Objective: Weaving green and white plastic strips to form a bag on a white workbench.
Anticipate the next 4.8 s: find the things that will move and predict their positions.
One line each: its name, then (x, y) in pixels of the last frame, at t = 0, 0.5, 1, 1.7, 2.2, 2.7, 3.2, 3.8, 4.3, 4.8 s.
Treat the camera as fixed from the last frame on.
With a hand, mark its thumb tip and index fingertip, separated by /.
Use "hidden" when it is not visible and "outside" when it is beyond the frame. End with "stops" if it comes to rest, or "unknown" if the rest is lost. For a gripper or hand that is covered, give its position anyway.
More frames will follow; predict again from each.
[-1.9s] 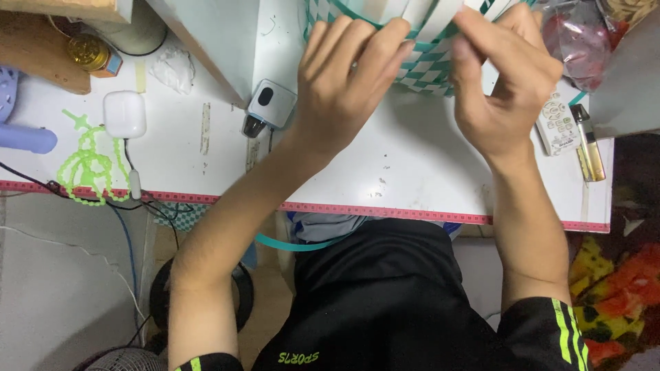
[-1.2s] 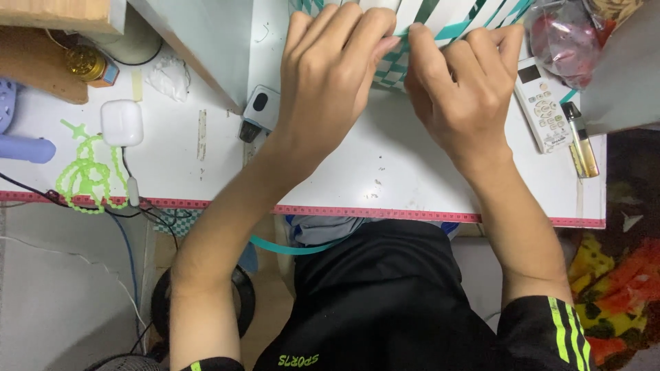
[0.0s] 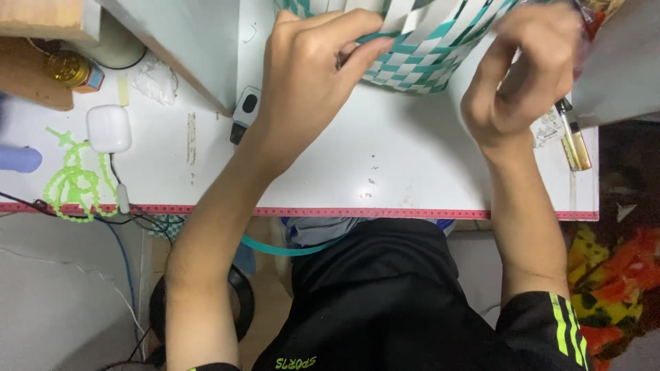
green and white woven bag: (398, 41) (400, 38) (398, 42) (392, 40) (391, 39) (395, 37) (386, 37) stops
left hand: (387, 34)/(372, 51) (383, 25)/(361, 43) (375, 28)/(361, 47) (372, 14)/(363, 30) (368, 11)/(360, 27) (387, 27)/(371, 12) (387, 29)/(404, 39) (395, 37)/(411, 38) (414, 43)/(412, 32) (422, 41)/(416, 35)
right hand: (510, 37)/(500, 36) (510, 35)/outside (497, 43)/(471, 25) (485, 42)/outside (500, 34)/outside (455, 19)/outside (434, 31)/(446, 29) (457, 31)/(478, 29) (445, 25)/(445, 29) (449, 29)/(447, 32)

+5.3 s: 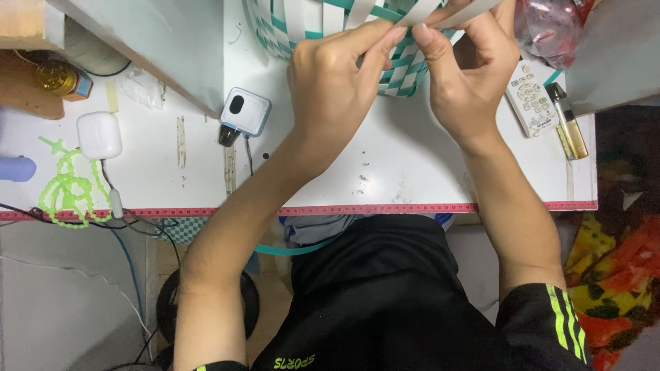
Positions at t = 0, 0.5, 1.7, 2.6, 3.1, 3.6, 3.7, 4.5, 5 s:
green and white woven bag: (357, 39) (351, 41) (351, 39) (345, 36) (347, 36) stops
left hand: (392, 30)/(387, 54) (382, 4)/(343, 56) (390, 31)/(368, 40) (345, 74)/(349, 58) (345, 74)/(342, 72) (348, 79)/(346, 54) (341, 73)/(341, 48) (346, 86)/(348, 90) (362, 85)/(343, 94)
right hand: (422, 21)/(422, 25) (408, 37)/(402, 47) (416, 54)/(408, 69) (430, 33)/outside (374, 54)/(391, 19) (388, 51)/(394, 38) (388, 51)/(392, 44) (376, 65)/(378, 64) (381, 63)/(389, 67)

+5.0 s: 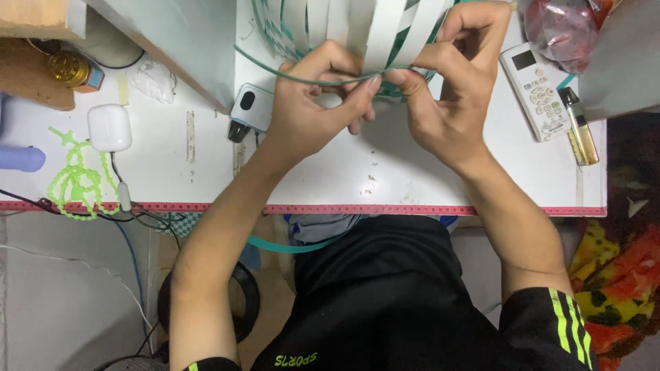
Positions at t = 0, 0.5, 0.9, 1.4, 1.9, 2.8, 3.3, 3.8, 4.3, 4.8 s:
green and white woven bag: (365, 39) (371, 35) (369, 33) (368, 33) (369, 32) (365, 33) (367, 36) (371, 37) (375, 36) (378, 35)
left hand: (379, 84)/(359, 92) (378, 110)/(395, 111) (367, 105)/(389, 126) (369, 61)/(364, 60) (370, 62)/(366, 67) (374, 68)/(366, 76) (364, 62)/(365, 81) (358, 65)/(363, 64) (343, 53)/(349, 50) (370, 44)/(352, 14)
right hand: (400, 62)/(406, 67) (412, 50)/(421, 58) (407, 49)/(420, 58) (426, 44)/(411, 33) (409, 66)/(427, 23) (396, 63)/(394, 53) (380, 80)/(419, 2) (387, 62)/(406, 48) (395, 46)/(407, 58) (400, 45)/(405, 53)

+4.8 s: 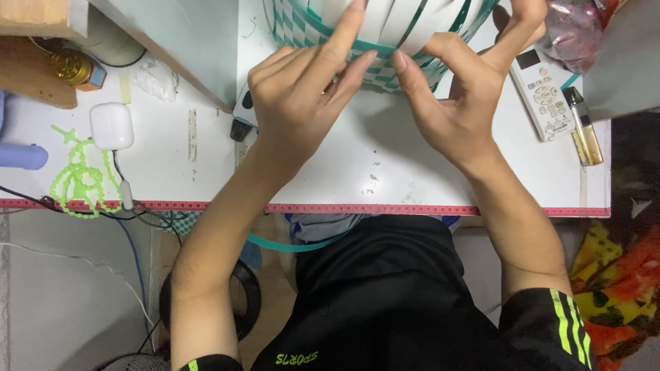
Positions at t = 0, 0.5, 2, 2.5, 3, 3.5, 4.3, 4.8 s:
left hand: (374, 44)/(356, 14) (376, 57)/(372, 66) (352, 31)/(334, 62) (348, 37)/(331, 58) (365, 43)/(357, 37) (397, 54)/(372, 37) (394, 38)/(388, 65) (394, 34)/(393, 61)
right hand: (404, 45)/(409, 52) (405, 50)/(405, 49) (493, 25)/(473, 7) (500, 18)/(463, 27) (449, 35)/(460, 27) (448, 20)/(456, 28) (479, 18)/(460, 10) (533, 21)/(517, 14)

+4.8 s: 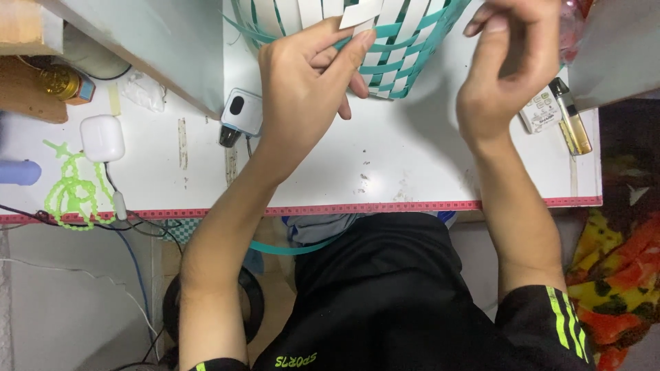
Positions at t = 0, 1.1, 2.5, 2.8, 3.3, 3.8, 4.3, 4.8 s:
green and white woven bag: (353, 41) (348, 38) (362, 34) (360, 33) (355, 32) (355, 33) (355, 34) (362, 31)
left hand: (364, 34)/(368, 60) (290, 72)/(340, 49) (368, 69)/(361, 60) (351, 102)/(358, 118) (336, 63)/(322, 48) (334, 55)/(322, 52) (336, 76)/(306, 83) (322, 107)/(325, 114)
right hand: (501, 14)/(485, 8) (360, 60)/(408, 12) (397, 43)/(401, 43) (397, 43)/(406, 50) (389, 38)/(389, 33) (376, 41)/(390, 40) (373, 42)/(386, 49) (374, 45)/(386, 54)

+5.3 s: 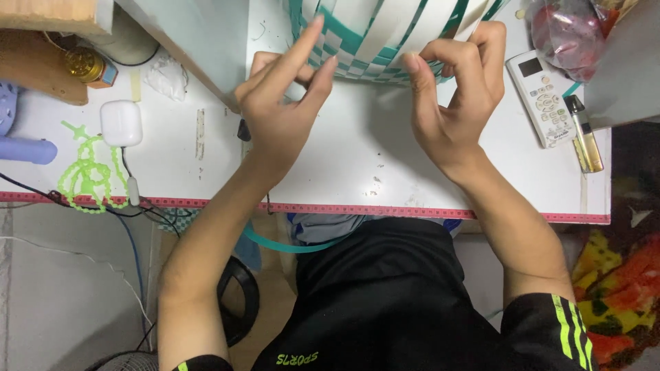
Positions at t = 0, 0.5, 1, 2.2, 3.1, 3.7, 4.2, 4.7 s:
green and white woven bag: (392, 33) (388, 34) (383, 35) (381, 35) (390, 43) (392, 42) (387, 46) (389, 50)
left hand: (331, 55)/(317, 29) (331, 33)/(331, 12) (310, 63)/(312, 68) (316, 43)/(310, 55) (322, 76)/(323, 87) (317, 75)/(321, 85) (325, 82)/(331, 90) (340, 71)/(355, 70)
right hand: (415, 49)/(426, 59) (415, 60)/(426, 65) (417, 61)/(428, 66) (412, 60)/(424, 57) (503, 19)/outside (520, 18)/outside (355, 97)/(356, 89) (377, 90)/(386, 91)

